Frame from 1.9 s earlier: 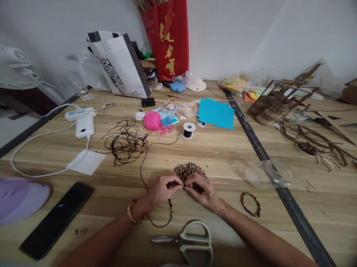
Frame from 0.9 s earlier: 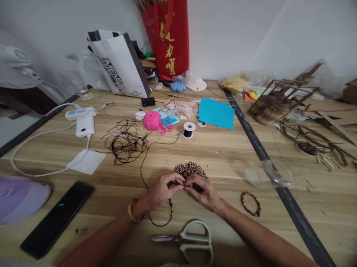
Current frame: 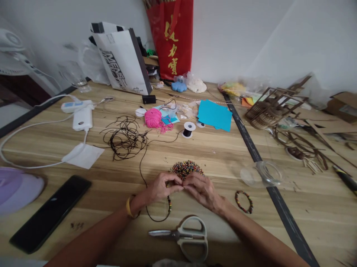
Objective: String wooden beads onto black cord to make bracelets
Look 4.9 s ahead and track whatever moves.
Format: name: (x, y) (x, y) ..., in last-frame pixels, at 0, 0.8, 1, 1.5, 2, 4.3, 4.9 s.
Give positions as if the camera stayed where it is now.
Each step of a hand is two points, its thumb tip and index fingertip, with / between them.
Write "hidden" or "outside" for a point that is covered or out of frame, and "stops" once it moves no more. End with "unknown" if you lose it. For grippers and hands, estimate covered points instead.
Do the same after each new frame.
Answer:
black cord strung with wooden beads: (170, 207) (167, 206) (168, 204) (168, 203) (169, 202) (173, 183) (174, 190)
left hand: (182, 188)/(181, 188) (178, 182)/(176, 184) (178, 181)/(176, 183) (178, 180)/(177, 181) (175, 178)/(176, 179) (149, 176)/(163, 175) (162, 189)/(159, 195)
right hand: (186, 187)/(183, 188) (207, 166)/(205, 169) (204, 168)/(202, 171) (186, 181)/(184, 180) (180, 183)/(179, 184) (184, 178)/(185, 181) (185, 184)/(187, 187)

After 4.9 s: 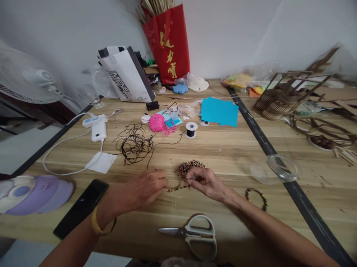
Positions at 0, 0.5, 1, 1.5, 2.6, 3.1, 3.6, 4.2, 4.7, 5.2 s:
black cord strung with wooden beads: (176, 189) (188, 201) (187, 200) (185, 199) (183, 200) (184, 199) (184, 195) (183, 192) stops
left hand: (164, 188)/(163, 194) (182, 189)/(183, 190) (177, 189)/(177, 187) (174, 185)/(176, 187) (172, 192)/(173, 197) (176, 194)/(177, 198) (178, 191)/(178, 195) (179, 190)/(180, 193) (179, 191)/(181, 193) (181, 193)/(181, 194)
right hand: (187, 183)/(189, 185) (184, 185)/(184, 187) (180, 186)/(180, 189) (181, 187)/(178, 188) (187, 192)/(186, 195) (188, 204)/(187, 197) (189, 201)/(191, 201) (190, 198)/(190, 198) (190, 198)/(188, 195) (190, 197)/(188, 195)

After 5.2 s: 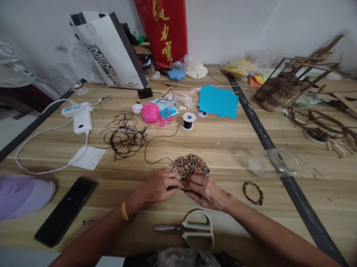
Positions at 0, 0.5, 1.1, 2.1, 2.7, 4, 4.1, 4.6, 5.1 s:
left hand: (177, 189)/(178, 190) (182, 190)/(182, 191) (184, 191)/(182, 192) (184, 190)/(183, 191) (185, 192)/(185, 192) (187, 193)/(185, 192) (188, 193)/(185, 192) (187, 190)/(185, 191) (185, 190)/(185, 190)
right hand: (187, 193)/(185, 191) (187, 193)/(184, 190) (188, 194)/(187, 192) (192, 196)/(191, 194) (191, 194)/(191, 195) (191, 194)/(191, 195) (190, 193)/(191, 195) (191, 193)/(189, 194) (196, 188)/(193, 190)

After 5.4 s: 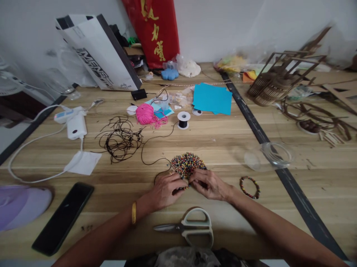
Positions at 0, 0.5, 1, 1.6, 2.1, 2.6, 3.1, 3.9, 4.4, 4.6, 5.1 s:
left hand: (183, 189)/(186, 188) (184, 189)/(185, 190) (184, 189)/(185, 190) (183, 189)/(186, 189) (183, 189)/(184, 189) (183, 190)/(184, 190) (182, 191)/(184, 190) (175, 178)/(179, 180) (173, 175)/(176, 176) stops
right hand: (193, 183)/(191, 186) (194, 183)/(191, 187) (195, 185)/(189, 188) (197, 187)/(189, 188) (198, 183)/(191, 184) (197, 183)/(190, 185) (196, 183)/(186, 182) (196, 183)/(187, 182) (195, 183)/(184, 180) stops

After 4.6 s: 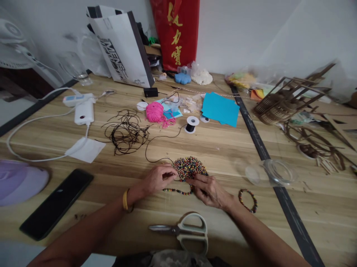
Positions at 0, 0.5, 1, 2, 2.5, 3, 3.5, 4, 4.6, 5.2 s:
black cord strung with wooden beads: (179, 191) (179, 191) (175, 190) (171, 191) (172, 194) (174, 195) (178, 194) stops
left hand: (176, 176)/(178, 178) (176, 176)/(177, 178) (170, 173)/(171, 175) (163, 163)/(164, 165) (172, 173)/(174, 175) (179, 182)/(181, 185) (178, 185)/(181, 185) (176, 183)/(177, 186) (181, 176)/(181, 180) (181, 178)/(181, 180)
right hand: (196, 187)/(185, 183) (195, 187)/(186, 183) (194, 185)/(187, 182) (172, 177)/(172, 179) (177, 170)/(179, 173) (177, 173)/(178, 174) (184, 178)/(185, 177) (186, 185)/(183, 187) (191, 180)/(190, 184) (190, 180)/(190, 184)

